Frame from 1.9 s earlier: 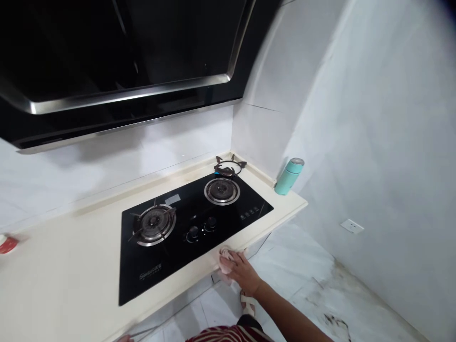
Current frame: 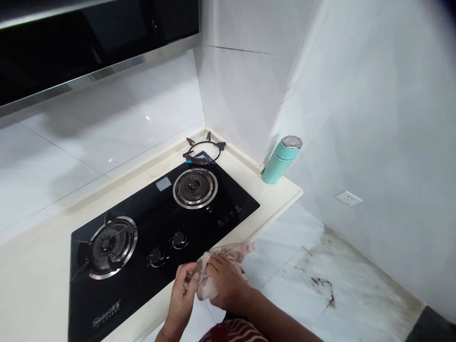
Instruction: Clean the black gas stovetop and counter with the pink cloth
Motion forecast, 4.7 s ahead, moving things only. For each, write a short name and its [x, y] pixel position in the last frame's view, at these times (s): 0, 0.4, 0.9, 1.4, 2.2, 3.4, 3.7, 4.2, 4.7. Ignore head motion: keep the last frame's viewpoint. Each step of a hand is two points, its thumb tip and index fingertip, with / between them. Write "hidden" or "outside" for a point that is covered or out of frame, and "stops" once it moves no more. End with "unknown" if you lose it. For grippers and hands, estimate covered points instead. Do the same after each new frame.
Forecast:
pink cloth: [219, 264] [261, 257] [225, 250] [228, 274] [199, 280] [216, 304] outside outside outside
left hand: [196, 274]/[197, 267] [190, 275]/[192, 270] [190, 277]/[194, 273] [210, 285]/[214, 260] unknown
right hand: [211, 293]/[206, 273] [260, 243]/[263, 231] [217, 261]/[218, 247] [230, 270]/[225, 263] [274, 254]/[273, 253] [230, 258]/[224, 248] [182, 317]/[171, 302] outside unknown

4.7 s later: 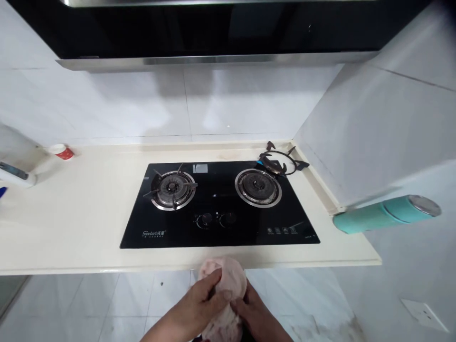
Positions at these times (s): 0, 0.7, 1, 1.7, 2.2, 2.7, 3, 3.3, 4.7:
pink cloth: [224, 293] [286, 221] [278, 217] [217, 193] [254, 224] [238, 257] [305, 197] [289, 203] [180, 273]
left hand: [229, 290]/[234, 274] [225, 268]/[226, 261] [214, 270]/[217, 267] [210, 280]/[214, 275] [215, 276]/[218, 270] [192, 271]/[191, 267] [207, 266]/[208, 264] [211, 261]/[211, 262] [115, 318]/[121, 313]

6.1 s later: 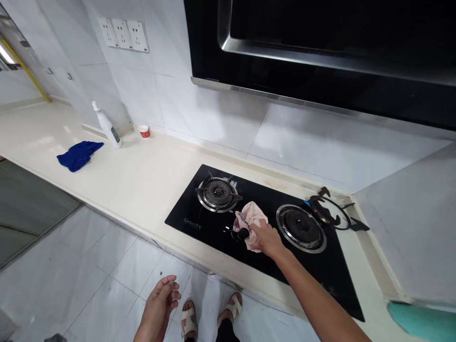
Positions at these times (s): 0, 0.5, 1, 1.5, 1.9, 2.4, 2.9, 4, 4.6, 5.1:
pink cloth: [250, 224] [254, 208] [282, 246] [212, 265] [236, 222] [262, 206] [240, 214] [169, 209] [223, 253] [140, 227]
left hand: [175, 281]/[173, 279] [187, 280]/[183, 278] [200, 281]/[197, 279] [206, 261]/[210, 258] [244, 220]/[237, 208] [269, 215]/[269, 207] [244, 217]/[243, 217] [175, 209]/[170, 201] [231, 276]/[230, 259] [145, 234]/[145, 224]
right hand: [253, 246]/[250, 230] [256, 221]/[255, 211] [275, 265]/[274, 256] [218, 273]/[216, 268] [269, 271]/[267, 258] [285, 275]/[282, 268] [287, 277]/[286, 271] [287, 279]/[288, 275] stops

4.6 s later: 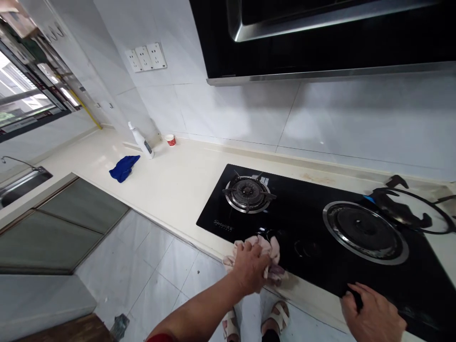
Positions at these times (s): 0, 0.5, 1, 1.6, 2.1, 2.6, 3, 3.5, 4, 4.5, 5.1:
pink cloth: [259, 256] [175, 228] [229, 253] [357, 312] outside outside [270, 250] stops
black burner grate: [415, 209] [415, 209] [415, 209] [415, 209] [415, 209] [415, 209] [415, 209] [410, 203] [404, 210] [358, 224] [353, 223]
left hand: [272, 282]/[268, 263] [180, 234]/[180, 225] [235, 265]/[235, 252] outside/[377, 329] outside outside [271, 260]/[262, 246] stops
right hand: [349, 295]/[348, 289] [347, 293]/[348, 289] [350, 291]/[348, 286] outside unknown

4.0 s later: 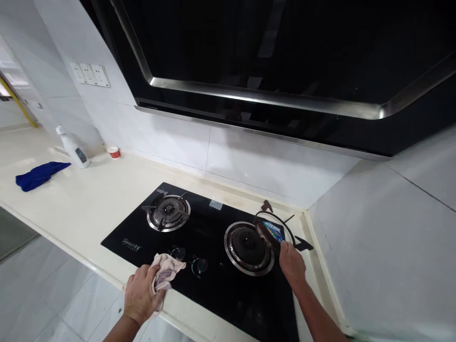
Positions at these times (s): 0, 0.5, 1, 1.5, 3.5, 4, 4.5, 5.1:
pink cloth: [164, 274] [165, 271] [165, 273] [168, 289] [160, 289] [101, 256] [67, 235] [118, 215]
black burner grate: [276, 233] [251, 245] [249, 244] [248, 246] [248, 246] hidden hidden hidden
left hand: [164, 282]/[159, 268] [164, 281]/[159, 268] [164, 282]/[159, 268] [172, 297]/[170, 282] outside outside [30, 246]/[38, 242] [51, 211]/[55, 205]
right hand: [284, 246]/[279, 245] [255, 256]/[254, 260] [251, 262]/[251, 265] [242, 313]/[238, 299] [144, 302]/[151, 291] [87, 268]/[95, 258] [66, 239]/[67, 240] [111, 217]/[124, 211]

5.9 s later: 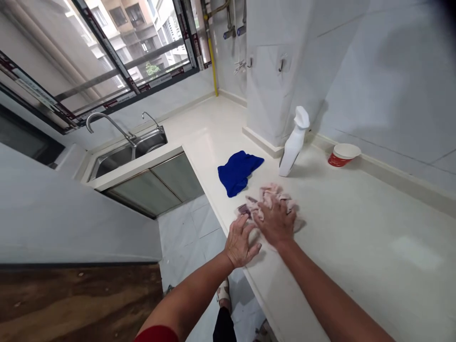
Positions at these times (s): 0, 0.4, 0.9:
pink cloth: [271, 204] [328, 311] hidden
left hand: [260, 247]/[256, 225] [263, 248]/[262, 234] [260, 236]/[258, 225]
right hand: [260, 214]/[263, 205] [327, 326]/[321, 304] unknown

